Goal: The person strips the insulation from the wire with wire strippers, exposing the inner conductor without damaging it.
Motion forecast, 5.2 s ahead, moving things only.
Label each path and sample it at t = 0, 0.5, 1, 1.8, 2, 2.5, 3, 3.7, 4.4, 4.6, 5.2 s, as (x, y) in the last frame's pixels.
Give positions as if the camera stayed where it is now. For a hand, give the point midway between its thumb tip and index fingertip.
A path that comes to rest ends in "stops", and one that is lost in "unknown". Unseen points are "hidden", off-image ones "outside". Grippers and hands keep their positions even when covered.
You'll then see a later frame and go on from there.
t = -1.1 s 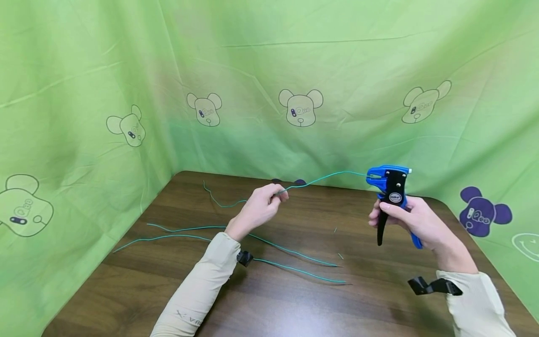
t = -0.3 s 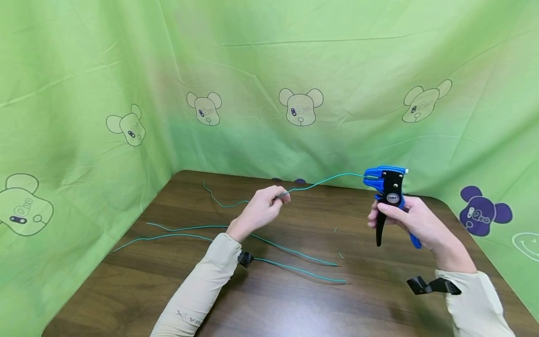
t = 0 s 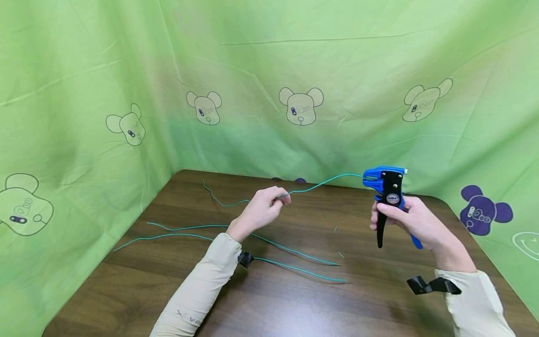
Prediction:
blue and black wire stripper: (392, 198) (394, 197) (376, 201) (364, 205) (364, 204) (366, 203) (368, 204) (384, 198) (402, 206) (395, 210) (381, 215)
green insulated wire: (280, 197) (280, 199) (272, 207) (260, 210) (259, 209) (257, 208) (257, 208) (250, 205) (244, 202) (250, 206) (257, 212)
left hand: (299, 202) (299, 205) (312, 205) (316, 201) (316, 201) (315, 201) (314, 203) (303, 198) (297, 198) (303, 200) (306, 212)
right hand: (392, 209) (390, 214) (373, 218) (362, 223) (363, 221) (366, 220) (369, 220) (383, 214) (403, 222) (400, 225) (394, 225)

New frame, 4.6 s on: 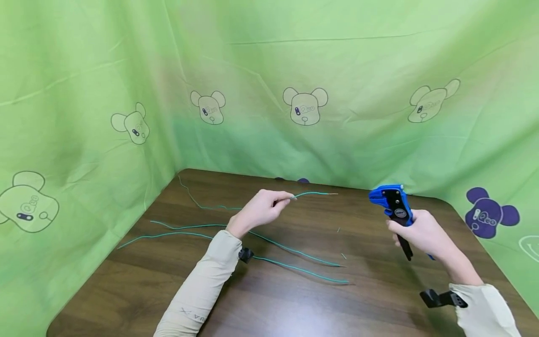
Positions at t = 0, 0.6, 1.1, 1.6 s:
blue and black wire stripper: (399, 212) (385, 216) (376, 226) (378, 234)
green insulated wire: (253, 206) (260, 212) (259, 218) (256, 223)
left hand: (307, 201) (309, 213) (309, 223) (309, 233)
right hand: (405, 227) (398, 227) (394, 232) (396, 240)

